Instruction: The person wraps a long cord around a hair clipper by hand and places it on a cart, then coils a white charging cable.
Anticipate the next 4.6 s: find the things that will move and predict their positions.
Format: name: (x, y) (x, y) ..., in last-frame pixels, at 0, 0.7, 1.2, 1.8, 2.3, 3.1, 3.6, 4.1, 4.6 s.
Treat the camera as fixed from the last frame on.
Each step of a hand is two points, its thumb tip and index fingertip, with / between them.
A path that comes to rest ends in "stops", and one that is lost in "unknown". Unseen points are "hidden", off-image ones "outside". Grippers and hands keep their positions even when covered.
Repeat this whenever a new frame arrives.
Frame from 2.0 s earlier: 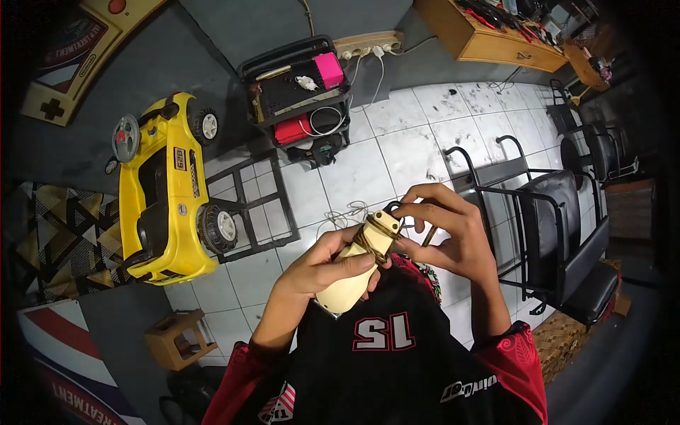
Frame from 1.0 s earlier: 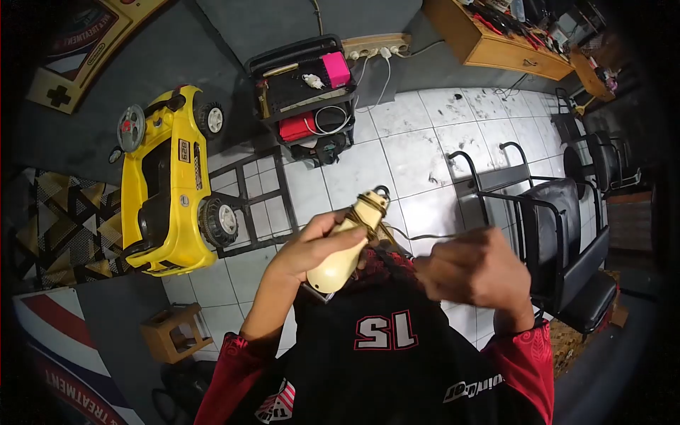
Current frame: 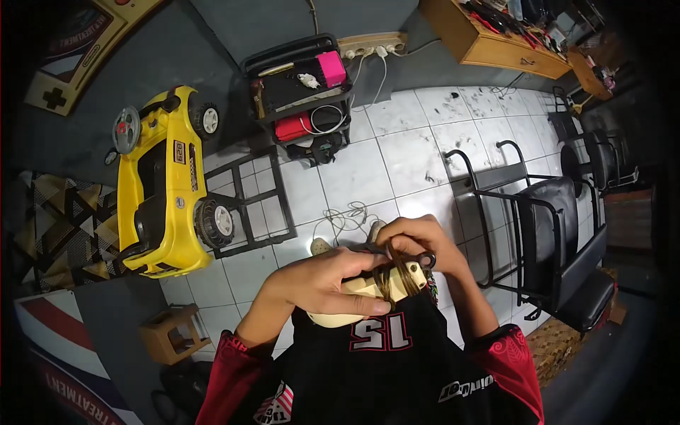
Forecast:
cream and black hair clipper: (369, 290) (369, 283) (306, 226) (322, 230) (369, 280) (377, 293) (370, 285) (361, 261) (294, 222)
long brown cord: (395, 276) (391, 271) (338, 206) (354, 212) (403, 260) (404, 282) (395, 277) (378, 246) (321, 207)
left hand: (383, 311)/(393, 285) (384, 306)/(386, 278) (316, 227)/(325, 195) (334, 222)/(343, 203) (398, 287)/(397, 281) (399, 315)/(380, 292) (385, 310)/(388, 253) (381, 280)/(365, 240) (301, 217)/(303, 202)
right hand: (388, 241)/(381, 243) (389, 245)/(383, 243) (414, 258)/(414, 269) (421, 264)/(424, 261) (399, 234)/(406, 221) (390, 248)/(402, 251) (377, 258)/(369, 260) (377, 237)/(373, 247) (409, 250)/(416, 244)

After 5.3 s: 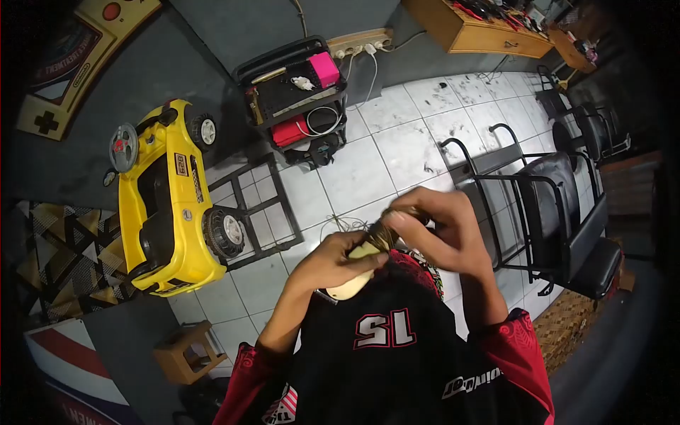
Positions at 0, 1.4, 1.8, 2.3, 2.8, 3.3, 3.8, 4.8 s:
cream and black hair clipper: (360, 260) (368, 318) (445, 348) (458, 354) (442, 364) (421, 404) (407, 402) (375, 396)
long brown cord: (380, 236) (382, 284) (453, 323) (476, 354) (472, 387) (435, 402) (423, 396) (380, 346)
left hand: (383, 260)/(378, 253) (383, 324)/(375, 298) (452, 346)/(460, 325) (467, 357)/(457, 344) (456, 368)/(439, 359) (431, 410)/(424, 402) (419, 398)/(417, 396) (379, 411)/(386, 381)
right hand: (392, 217)/(389, 216) (386, 305)/(388, 286) (475, 345)/(470, 343) (482, 367)/(483, 360) (476, 398)/(474, 387) (447, 415)/(425, 391) (425, 406)/(422, 386) (426, 373)/(426, 372)

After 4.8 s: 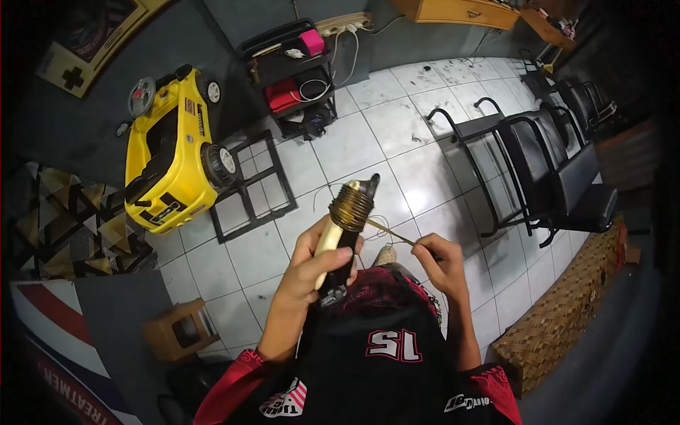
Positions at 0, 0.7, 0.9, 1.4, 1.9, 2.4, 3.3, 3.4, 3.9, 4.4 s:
cream and black hair clipper: (343, 236) (385, 275) (388, 297) (393, 302) (402, 310) (400, 265) (373, 233) (385, 246) (405, 302) (403, 285)
long brown cord: (353, 208) (411, 267) (420, 299) (427, 302) (425, 305) (414, 247) (393, 225) (406, 236) (427, 301) (420, 282)
left hand: (348, 252)/(356, 222) (391, 296)/(393, 266) (391, 323)/(400, 294) (393, 322)/(405, 302) (394, 338)/(397, 313) (400, 297)/(400, 254) (380, 258)/(367, 237) (394, 267)/(379, 246) (413, 316)/(402, 301) (409, 303)/(400, 290)
right hand: (413, 249)/(414, 251) (424, 287)/(417, 271) (417, 282)/(413, 272) (432, 273)/(425, 272) (407, 284)/(401, 282) (402, 270)/(402, 265) (427, 278)/(418, 289) (421, 283)/(412, 286) (411, 258)/(417, 251) (406, 275)/(404, 263)

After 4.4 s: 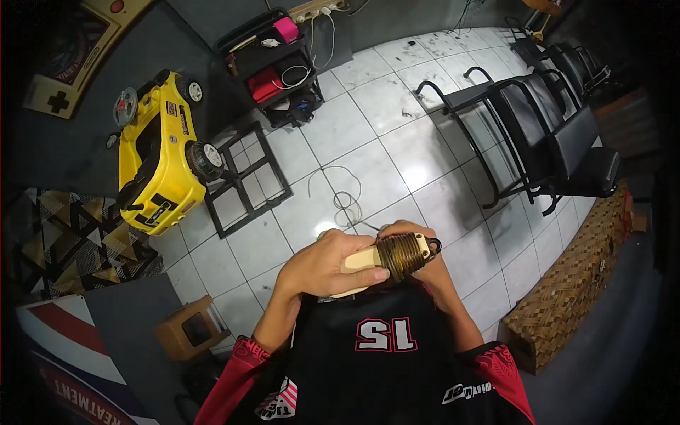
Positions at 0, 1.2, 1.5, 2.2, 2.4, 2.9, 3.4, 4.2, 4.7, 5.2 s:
cream and black hair clipper: (377, 259) (338, 205) (369, 238) (362, 237) (341, 218) (326, 209) (369, 214) (388, 271) (375, 229) (383, 211)
long brown cord: (401, 255) (348, 190) (383, 223) (379, 228) (358, 201) (335, 182) (381, 202) (413, 267) (394, 215) (395, 195)
left hand: (384, 278)/(376, 265) (348, 225)/(337, 209) (382, 257)/(372, 236) (375, 257)/(352, 235) (351, 228)/(334, 223) (307, 206)/(338, 197) (381, 234)/(360, 207) (402, 288)/(383, 238) (384, 235)/(365, 220) (394, 244)/(376, 204)
right hand: (386, 249)/(382, 236) (392, 249)/(390, 262) (385, 231)/(385, 240) (375, 242)/(375, 232) (377, 240)/(379, 239) (402, 240)/(395, 251) (396, 248)/(393, 239) (389, 242)/(378, 232) (388, 246)/(388, 248) (397, 222)/(393, 232)

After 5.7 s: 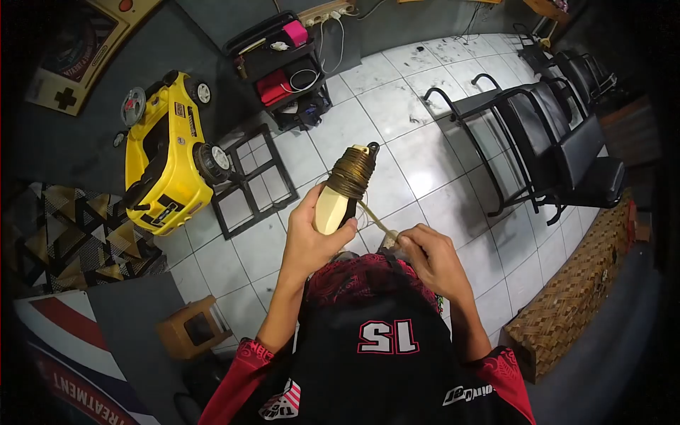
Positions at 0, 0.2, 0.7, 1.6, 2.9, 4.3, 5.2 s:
cream and black hair clipper: (343, 192) (350, 199) (368, 218) (386, 221) (305, 193) (389, 255) (329, 213)
long brown cord: (352, 174) (360, 183) (379, 197) (398, 200) (311, 168) (410, 244) (337, 198)
left hand: (355, 220)/(344, 188) (359, 228)/(350, 197) (373, 251)/(373, 214) (393, 253)/(394, 219) (261, 215)/(325, 188) (380, 287)/(373, 229) (334, 249)/(325, 212)
right hand: (404, 241)/(402, 241) (399, 247)/(394, 242) (382, 239)/(389, 229) (389, 239)/(404, 228) (426, 267)/(423, 262) (386, 257)/(385, 242) (365, 246)/(362, 256)

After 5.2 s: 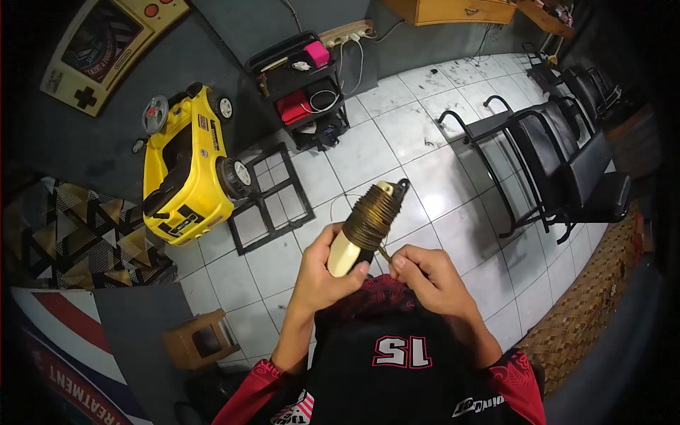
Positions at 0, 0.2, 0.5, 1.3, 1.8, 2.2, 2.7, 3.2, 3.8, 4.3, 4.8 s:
cream and black hair clipper: (363, 231) (355, 229) (374, 234) (396, 282) (395, 301) (399, 310) (371, 252) (331, 221) (389, 258) (395, 255) (414, 297)
long brown cord: (372, 217) (362, 212) (380, 222) (413, 278) (415, 301) (424, 311) (395, 240) (334, 207) (399, 246) (404, 251) (428, 294)
left hand: (368, 264)/(359, 230) (362, 261)/(360, 233) (375, 271)/(376, 242) (399, 302)/(386, 275) (389, 324)/(392, 292) (393, 335)/(390, 294) (373, 284)/(361, 237) (328, 235)/(330, 226) (388, 278)/(376, 245) (394, 280)/(380, 249) (405, 318)/(403, 276)
right hand: (397, 262)/(394, 272) (390, 268)/(387, 279) (393, 267)/(390, 283) (435, 248)/(431, 232) (399, 267)/(393, 260) (402, 261)/(410, 277) (386, 252)/(380, 252) (402, 273)/(409, 286) (394, 264)/(396, 265) (409, 281)/(417, 279) (407, 256)/(416, 252)

